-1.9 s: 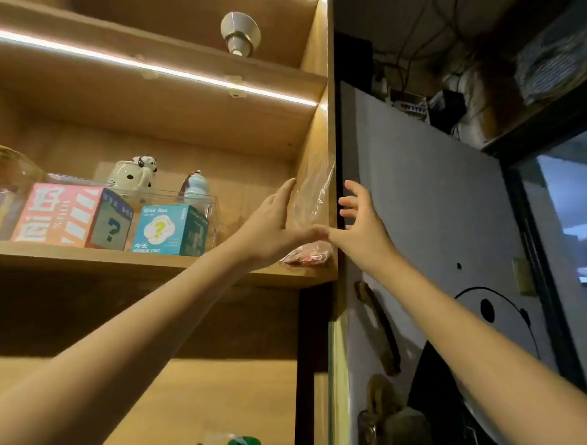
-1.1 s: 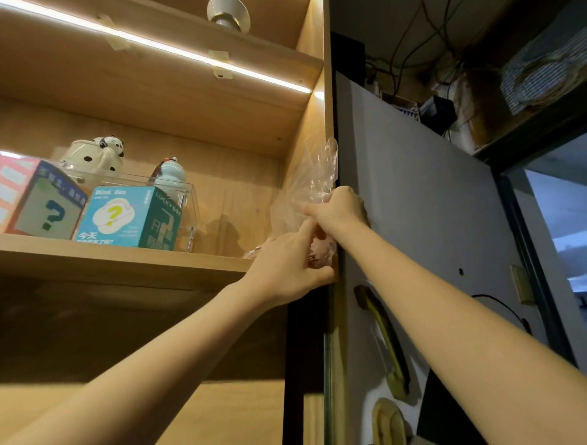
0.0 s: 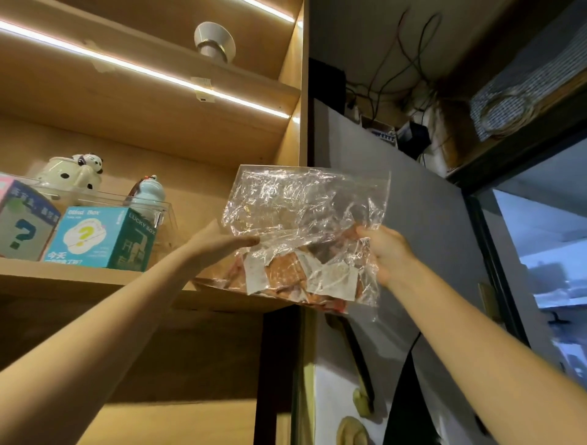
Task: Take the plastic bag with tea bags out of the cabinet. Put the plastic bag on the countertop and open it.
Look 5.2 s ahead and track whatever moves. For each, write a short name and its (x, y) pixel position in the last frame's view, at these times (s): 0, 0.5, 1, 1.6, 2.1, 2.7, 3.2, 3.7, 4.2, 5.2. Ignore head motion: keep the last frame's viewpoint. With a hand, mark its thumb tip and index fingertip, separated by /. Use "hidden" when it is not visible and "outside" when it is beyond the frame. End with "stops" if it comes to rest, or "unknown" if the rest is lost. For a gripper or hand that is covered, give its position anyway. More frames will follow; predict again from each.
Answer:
clear plastic bag: (303, 233) (310, 244) (307, 226) outside hidden hidden hidden hidden hidden hidden
bunch of white and orange tea bags: (301, 275) (309, 294) (314, 291) hidden hidden hidden hidden hidden hidden hidden
bunch of red tea bags: (235, 273) (246, 269) (244, 268) hidden hidden hidden hidden hidden hidden hidden
left hand: (264, 237)/(244, 245) (265, 245)/(257, 252) (261, 220)/(259, 224) outside unknown
right hand: (343, 233)/(342, 228) (357, 256)/(346, 252) (361, 236)/(352, 229) outside unknown

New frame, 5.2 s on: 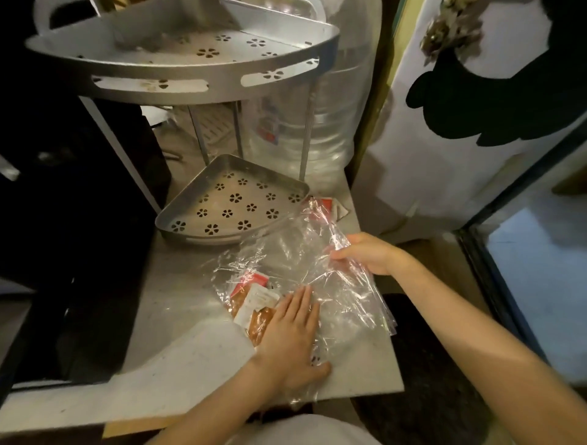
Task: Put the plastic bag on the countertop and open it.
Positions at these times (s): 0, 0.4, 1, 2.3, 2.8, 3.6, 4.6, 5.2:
clear plastic bag: (303, 289) (277, 308) (284, 323) (284, 323) (280, 315) (280, 305) (277, 324) (289, 334)
bunch of white and orange tea bags: (257, 314) (214, 309) (197, 322) (197, 322) (197, 322) (218, 319) (239, 293) (228, 275)
bunch of red tea bags: (249, 283) (227, 278) hidden (229, 372) (229, 372) (218, 381) (218, 372) (222, 366)
left hand: (337, 356)/(322, 290) (285, 361)/(290, 313) (273, 269)/(252, 237) (276, 273)/(267, 242) (265, 259)/(250, 223) (214, 256)/(215, 252) (215, 356)/(225, 354) (278, 285)/(268, 249)
right hand: (330, 258)/(327, 257) (308, 283)/(305, 283) (298, 247)/(307, 204) (286, 247)/(282, 236) (282, 235)/(280, 234) (292, 223)/(289, 220) (315, 373)/(298, 362) (312, 278)/(303, 264)

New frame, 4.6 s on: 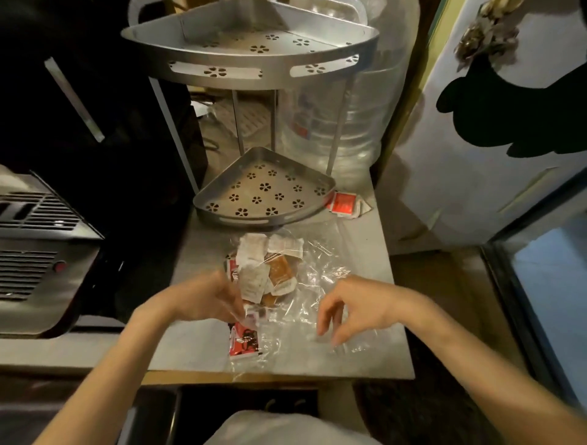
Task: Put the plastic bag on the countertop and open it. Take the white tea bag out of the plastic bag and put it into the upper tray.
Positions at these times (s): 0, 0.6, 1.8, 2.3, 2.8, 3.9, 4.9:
clear plastic bag: (298, 298) (308, 312) (306, 297) (305, 297) (308, 287) (318, 285) (301, 300)
bunch of white and orange tea bags: (266, 266) (255, 255) (255, 255) (255, 255) (255, 255) (255, 255) (267, 256)
left hand: (240, 320)/(250, 319) (302, 263)/(294, 232) (291, 250)/(283, 221) (292, 251)/(287, 223) (293, 253)/(287, 224) (329, 301)/(333, 273) (264, 260)/(244, 237)
right hand: (332, 344)/(316, 333) (333, 263)/(325, 250) (312, 224)/(306, 206) (314, 225)/(310, 228) (371, 216)/(367, 216) (364, 268)/(365, 261) (289, 243)/(287, 222)

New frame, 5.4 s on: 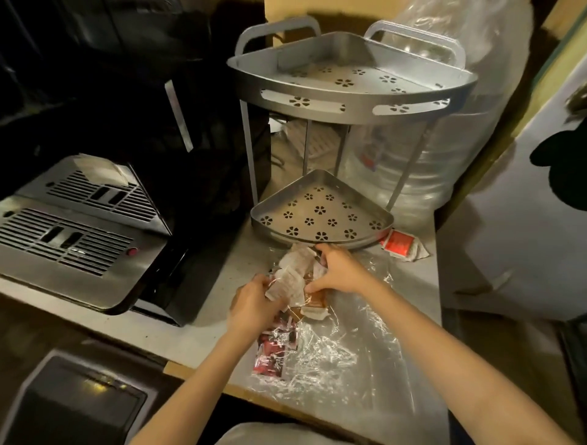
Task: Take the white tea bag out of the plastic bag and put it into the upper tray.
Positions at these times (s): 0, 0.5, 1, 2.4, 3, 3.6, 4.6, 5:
clear plastic bag: (323, 328) (318, 327) (329, 320) hidden hidden outside outside outside
bunch of white and orange tea bags: (298, 283) (310, 284) (321, 274) hidden hidden outside (384, 32) (376, 48)
left hand: (286, 299)/(275, 288) (285, 291)/(287, 276) (297, 276)/(306, 253) unknown
right hand: (303, 292)/(315, 252) (321, 288)/(317, 263) (318, 272)/(307, 261) unknown

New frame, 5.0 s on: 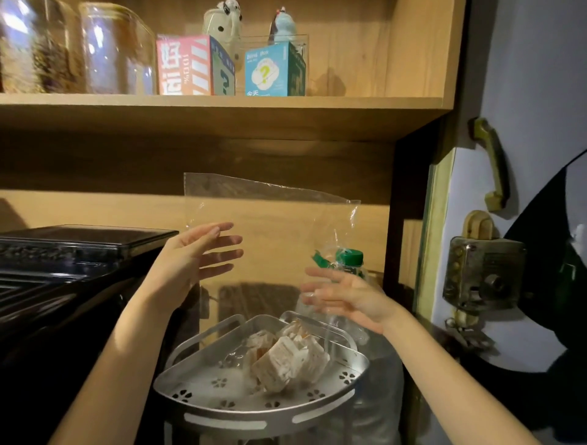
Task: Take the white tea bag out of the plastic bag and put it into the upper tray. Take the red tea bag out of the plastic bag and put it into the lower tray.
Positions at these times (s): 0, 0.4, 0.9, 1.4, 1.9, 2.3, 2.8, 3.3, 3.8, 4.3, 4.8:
clear plastic bag: (273, 271) (267, 268) (280, 228) (293, 208) (288, 258) (297, 287) outside outside outside outside outside
bunch of white and orange tea bags: (286, 358) (284, 359) (282, 372) stops
left hand: (220, 228)/(235, 224) (232, 308)/(224, 284) (227, 250)/(229, 246) (228, 209)/(237, 205) (226, 239)/(239, 227) (226, 287)/(239, 266) (212, 366)/(233, 387) outside outside outside outside
right hand: (313, 293)/(302, 272) (313, 287)/(303, 278) (321, 249)/(316, 244) (351, 192)/(345, 188) (370, 229)/(353, 216) (396, 283)/(376, 261) (413, 383)/(441, 398) outside outside outside outside

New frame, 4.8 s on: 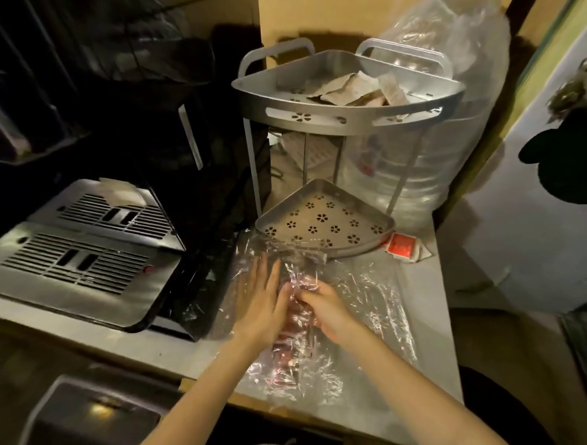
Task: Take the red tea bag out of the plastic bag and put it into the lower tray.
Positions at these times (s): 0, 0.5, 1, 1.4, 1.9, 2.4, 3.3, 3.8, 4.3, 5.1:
clear plastic bag: (303, 317) (314, 324) (313, 328) (318, 334) (327, 334) (419, 309) (325, 339) (321, 334) stops
bunch of red tea bags: (289, 335) (289, 335) (289, 335) (289, 335) (289, 335) (290, 330) (291, 323) stops
left hand: (290, 279)/(276, 251) (286, 293)/(275, 268) (289, 286)/(274, 265) (349, 317)/(338, 273) (328, 309)/(321, 274) (319, 289)/(316, 278) (310, 292)/(299, 286) (316, 285)/(309, 261) (367, 291)/(355, 261) (354, 279)/(350, 253)
right hand: (291, 290)/(290, 284) (294, 287)/(292, 291) (375, 301)/(379, 281) (386, 304)/(397, 308) (382, 290)/(378, 284) (390, 243)/(381, 229) (389, 317)/(389, 311) (387, 315)/(402, 271) (368, 275)/(365, 252) (372, 272)/(369, 270)

